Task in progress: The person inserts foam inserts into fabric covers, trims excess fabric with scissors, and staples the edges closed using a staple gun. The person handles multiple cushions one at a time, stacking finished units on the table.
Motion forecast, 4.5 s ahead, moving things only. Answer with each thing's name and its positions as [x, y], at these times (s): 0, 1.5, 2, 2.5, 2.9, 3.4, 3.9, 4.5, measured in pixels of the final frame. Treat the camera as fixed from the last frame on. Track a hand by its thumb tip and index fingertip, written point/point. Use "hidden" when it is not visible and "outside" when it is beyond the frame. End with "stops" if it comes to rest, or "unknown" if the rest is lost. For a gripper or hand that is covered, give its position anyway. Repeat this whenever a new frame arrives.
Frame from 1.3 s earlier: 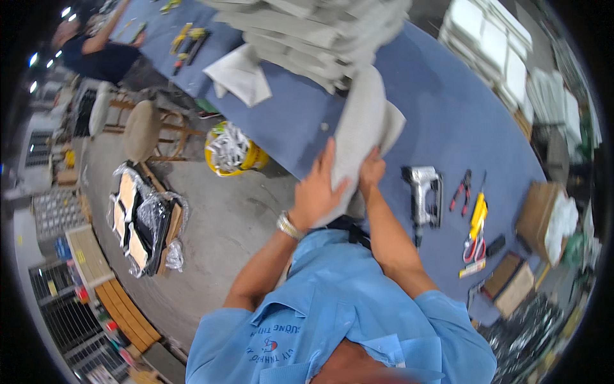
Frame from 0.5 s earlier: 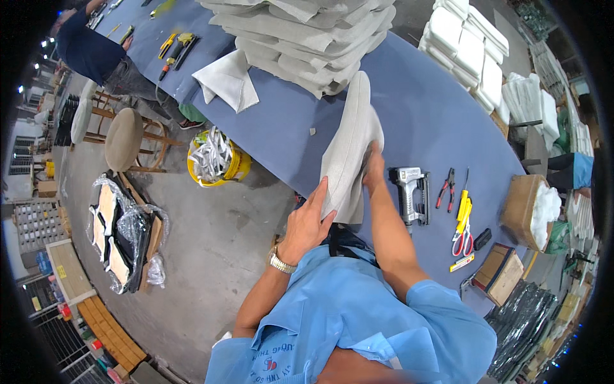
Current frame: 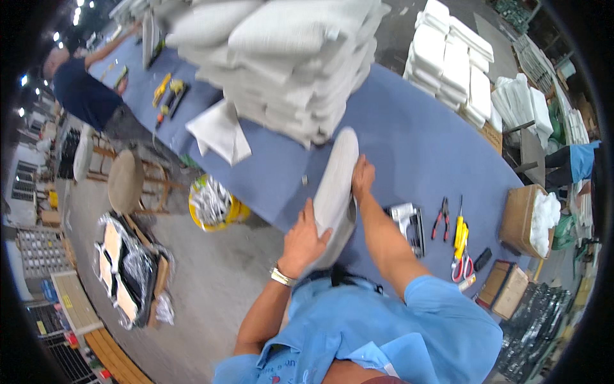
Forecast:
grey fabric-covered seat cushion: [334, 192] [392, 178] [365, 162] [303, 211] [303, 193] [388, 185] [352, 189] [359, 200]
silver pneumatic staple gun: [407, 226] [407, 226] [408, 221] [419, 226] [419, 226] [421, 225] [422, 224] [442, 215]
left hand: [330, 234]/[306, 203] [431, 138]/[413, 137] [397, 61]/[382, 92] [347, 175]/[328, 179] [322, 117]/[324, 137] [275, 163]/[279, 155] [286, 200]/[286, 197] [305, 218]/[316, 211]
right hand: [361, 155]/[356, 165] [410, 201]/[412, 174] [395, 232]/[411, 222] [401, 200]/[410, 197] [299, 224]/[335, 189] [455, 241]/[460, 224] [406, 233]/[419, 229] [432, 223]/[445, 220]

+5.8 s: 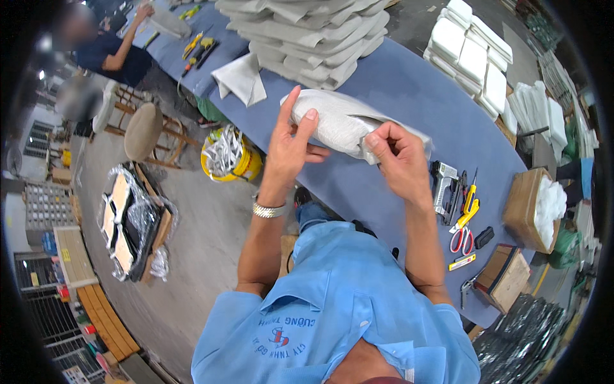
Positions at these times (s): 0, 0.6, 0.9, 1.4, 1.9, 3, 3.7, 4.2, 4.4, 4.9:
grey fabric-covered seat cushion: [347, 127] [418, 132] [410, 133] [393, 131] [374, 182] [392, 190] [380, 184] [424, 138] [432, 101] [410, 110]
red and white handled scissors: [463, 233] [463, 233] [463, 233] [463, 233] [463, 233] [445, 247] [421, 202] [458, 148] [467, 123] [439, 152]
left hand: [313, 112]/[301, 96] [414, 129]/[418, 72] [400, 105]/[387, 62] [370, 86]/[369, 77] [405, 135]/[398, 134] [420, 152]/[422, 143] [432, 141]/[427, 142] [457, 62]/[446, 81] [422, 54]/[414, 67] [383, 117]/[394, 104]
right hand: [365, 137]/[367, 148] [425, 82]/[418, 99] [413, 84]/[411, 96] [399, 85]/[400, 95] [418, 142]/[410, 153] [439, 251]/[452, 244] [407, 194]/[407, 191] [436, 137]/[442, 128] [438, 118]/[457, 107] [408, 159]/[415, 130]

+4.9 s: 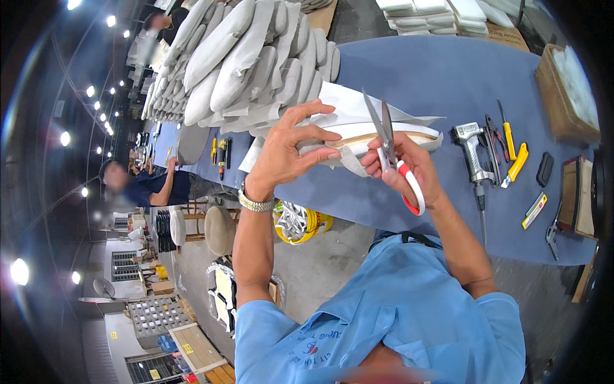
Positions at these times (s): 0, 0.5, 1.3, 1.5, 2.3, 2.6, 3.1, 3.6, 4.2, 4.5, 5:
grey fabric-covered seat cushion: [353, 132] [370, 124] [375, 126] [375, 127] [366, 138] [366, 137] [366, 138] [364, 137] [350, 127] [351, 120] [351, 112]
red and white handled scissors: [393, 156] [406, 136] [408, 140] [409, 142] [393, 141] [396, 136] [394, 137] [394, 135] [372, 127] [373, 116] [380, 103]
left hand: [335, 156]/[336, 139] [335, 124]/[318, 131] [345, 117]/[336, 123] [345, 116]/[336, 122] [343, 126]/[335, 131] [345, 125]/[335, 131] [346, 127]/[338, 132] [345, 128]/[336, 133] [335, 122]/[326, 126] [337, 112]/[329, 117] [334, 96]/[329, 100]
right hand: [376, 177]/[369, 145] [379, 172]/[372, 141] [418, 147]/[417, 126] [417, 156]/[417, 131] [397, 169]/[399, 139] [402, 166]/[403, 135] [401, 166]/[399, 137] [403, 165]/[398, 135] [383, 158]/[377, 131] [381, 148]/[375, 123] [379, 142]/[377, 118]

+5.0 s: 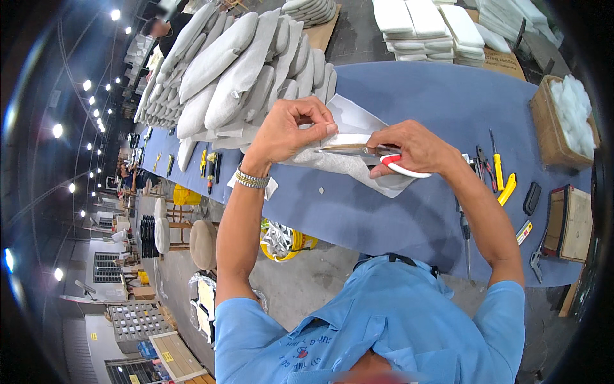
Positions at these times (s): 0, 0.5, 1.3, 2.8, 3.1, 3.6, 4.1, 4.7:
grey fabric-covered seat cushion: [347, 147] [345, 141] [329, 165] [341, 181] [332, 182] [327, 180] [327, 175] [325, 180]
red and white handled scissors: [382, 157] [378, 151] [409, 207] [358, 182] [355, 184] [347, 184] [348, 190] [349, 191]
left hand: [332, 131]/[327, 134] [324, 108]/[321, 116] [252, 110]/[293, 129] [315, 151]/[312, 133] [302, 159]/[297, 141] [303, 174]/[297, 152] [303, 175]/[297, 156] [299, 180]/[295, 162]
right hand: [372, 179]/[372, 152] [368, 175]/[370, 149] [388, 223]/[391, 195] [342, 190]/[357, 182] [342, 190]/[357, 194] [334, 195]/[347, 187] [330, 199]/[344, 189] [338, 205]/[347, 195]

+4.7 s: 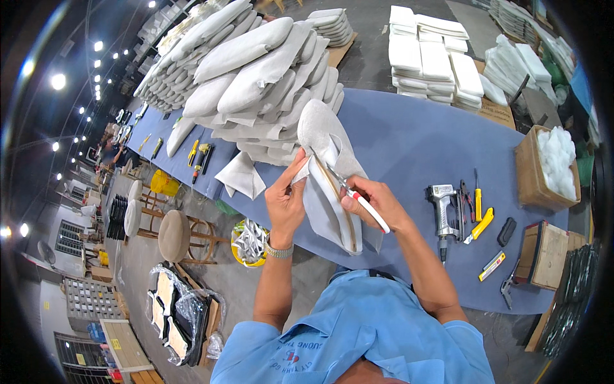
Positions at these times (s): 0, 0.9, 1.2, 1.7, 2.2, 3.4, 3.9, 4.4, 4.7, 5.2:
grey fabric-covered seat cushion: [329, 179] [327, 178] [323, 184] [323, 201] [287, 238] [355, 225] [370, 232] [368, 203] [360, 189] [364, 195]
red and white handled scissors: [350, 192] [347, 199] [347, 204] [455, 200] [464, 199] stops
left hand: [305, 175]/[305, 158] [303, 181]/[304, 164] [288, 121]/[310, 121] [270, 143]/[291, 146] [228, 245]/[249, 242] [284, 268]/[305, 260] [304, 271]/[315, 271] [365, 211]/[349, 171] [356, 184]/[323, 144] [342, 168]/[352, 122]
right hand: [339, 203]/[344, 198] [329, 207]/[340, 201] [333, 217]/[343, 206] [453, 204]/[460, 191] [406, 195]/[410, 185] [415, 155]/[405, 150] [409, 200]/[418, 191] [401, 161]/[391, 169] [370, 133]/[361, 141] [366, 136]/[364, 136]

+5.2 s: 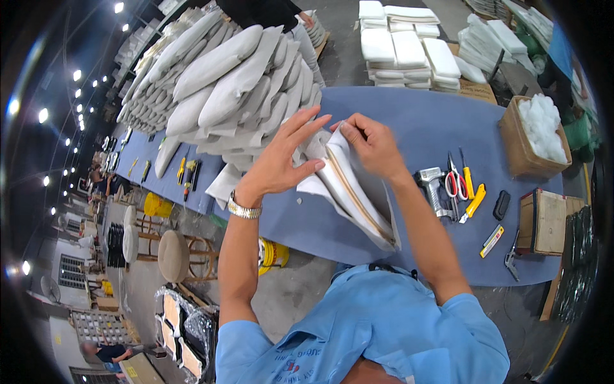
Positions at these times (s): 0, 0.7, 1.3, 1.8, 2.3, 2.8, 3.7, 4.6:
grey fabric-covered seat cushion: [350, 187] [343, 190] [348, 190] [356, 194] [356, 183] [343, 190] [332, 216] [293, 241]
red and white handled scissors: [454, 179] [454, 179] [454, 179] [454, 179] [453, 178] [405, 209] [367, 132] [314, 155]
left hand: [324, 163]/[328, 117] [341, 146]/[341, 113] [354, 141]/[352, 131] [308, 154]/[317, 144] [325, 151]/[328, 146] [321, 155]/[322, 151] [384, 257]/[377, 259] [256, 268]/[258, 258]
right hand: [344, 129]/[342, 130] [353, 145]/[349, 135] [382, 136]/[377, 119] [474, 204]/[476, 197] [452, 186]/[461, 178] [388, 231]/[392, 201] [340, 126]/[349, 94] [313, 140]/[328, 130]

